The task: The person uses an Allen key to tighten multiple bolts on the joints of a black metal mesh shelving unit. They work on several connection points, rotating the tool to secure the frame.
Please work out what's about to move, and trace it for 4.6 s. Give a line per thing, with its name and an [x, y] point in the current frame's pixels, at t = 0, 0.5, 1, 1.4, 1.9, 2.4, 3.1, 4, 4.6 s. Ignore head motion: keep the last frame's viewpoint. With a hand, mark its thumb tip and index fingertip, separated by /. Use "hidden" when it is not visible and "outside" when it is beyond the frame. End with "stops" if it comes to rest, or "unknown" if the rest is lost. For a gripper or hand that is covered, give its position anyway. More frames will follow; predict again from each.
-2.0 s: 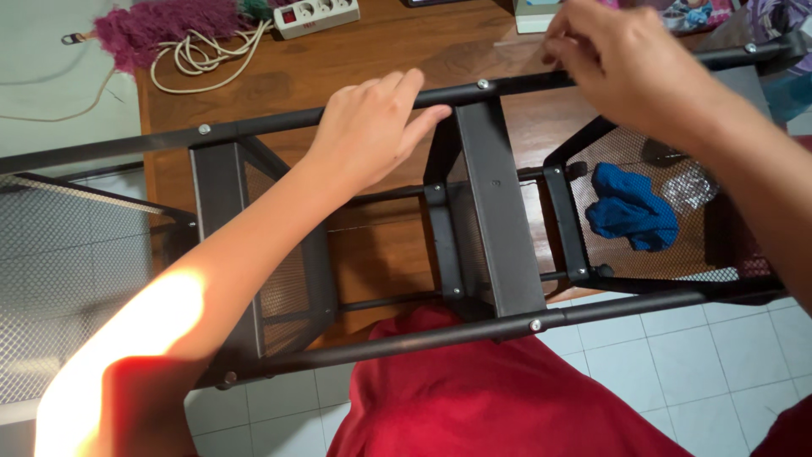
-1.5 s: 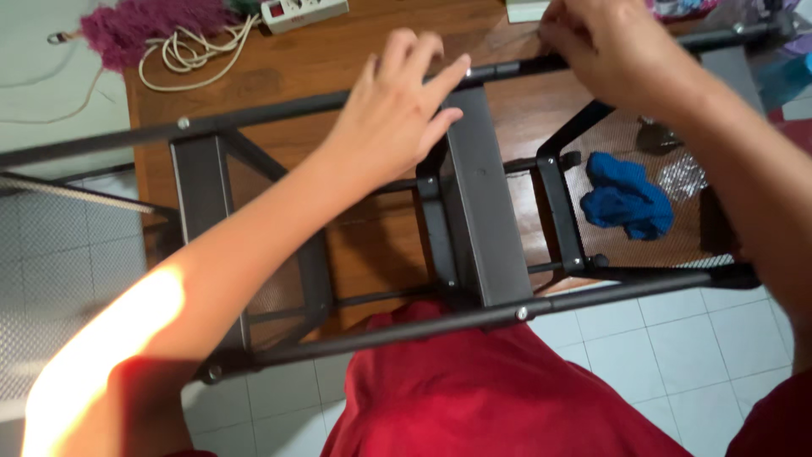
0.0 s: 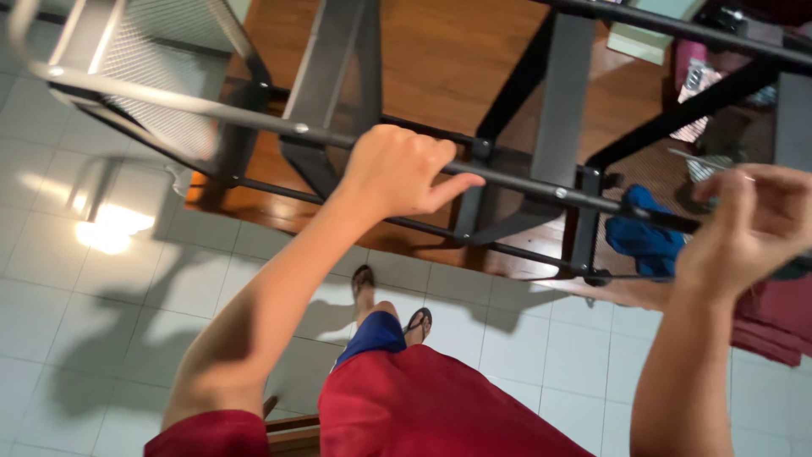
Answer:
black metal mesh shelving unit: [469, 127] [485, 133] [411, 88] [394, 73] [381, 65] [367, 63] [355, 56] [337, 47] [327, 44]
small silver Allen key: [700, 160] [544, 164] [362, 169] [319, 163] [316, 162] [317, 163] [327, 160] [339, 163] [352, 176]
left hand: [477, 183]/[423, 172] [421, 186]/[395, 137] [294, 184]/[294, 155] [288, 175]/[285, 150] [285, 174]/[283, 151] [279, 164]/[274, 146] [282, 150]/[271, 129] [284, 147]/[266, 124] [283, 143]/[263, 121]
right hand: [737, 169]/[736, 181] [734, 183]/[713, 189] [388, 179]/[379, 163] [327, 169]/[326, 150] [325, 169]/[319, 149] [328, 171]/[321, 153] [334, 168]/[327, 154] [343, 172]/[343, 158] [341, 168]/[341, 161]

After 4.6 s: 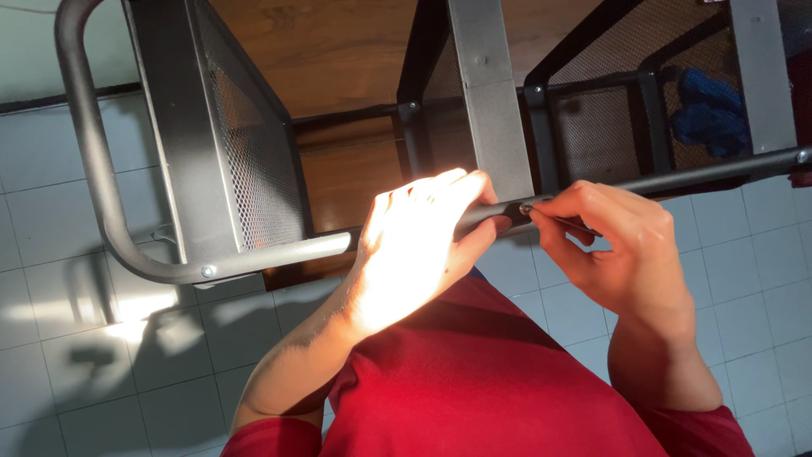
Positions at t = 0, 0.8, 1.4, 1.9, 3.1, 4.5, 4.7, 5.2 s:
black metal mesh shelving unit: [542, 104] [550, 112] [562, 112] [562, 111] [606, 98] [623, 87] [623, 92] [621, 95]
small silver Allen key: [565, 223] [548, 220] [521, 237] [515, 246] [508, 203] [519, 162] [532, 161] [542, 182]
left hand: [498, 218]/[483, 205] [500, 223]/[472, 211] [495, 227]/[463, 213] [543, 280]/[456, 224] [493, 210]/[478, 201] [495, 202]/[450, 202] [485, 201]/[448, 196] [481, 199]/[449, 197]
right hand: [537, 217]/[548, 212] [540, 233]/[548, 201] [520, 259]/[547, 278] [585, 234]/[593, 225] [577, 187]/[594, 198] [555, 187]/[497, 145] [559, 188]/[519, 143] [541, 184]/[592, 183]

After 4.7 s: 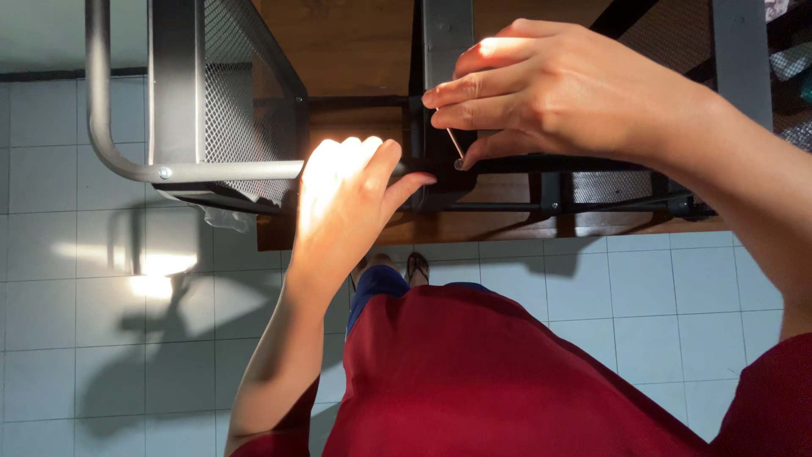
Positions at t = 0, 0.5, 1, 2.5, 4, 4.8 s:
black metal mesh shelving unit: [556, 86] [554, 89] [550, 103] [554, 98] [573, 76] [591, 67]
small silver Allen key: [453, 141] [469, 164] [486, 189] [461, 205] [437, 140] [441, 146]
left hand: [427, 181]/[388, 171] [423, 179]/[389, 172] [458, 191]/[399, 171] [473, 232]/[411, 167] [434, 170]/[387, 177] [431, 181]/[392, 161]
right hand: [477, 168]/[443, 123] [471, 167]/[512, 168] [551, 112]/[564, 144] [565, 119]/[600, 175] [527, 158]/[500, 121] [472, 163]/[427, 146]

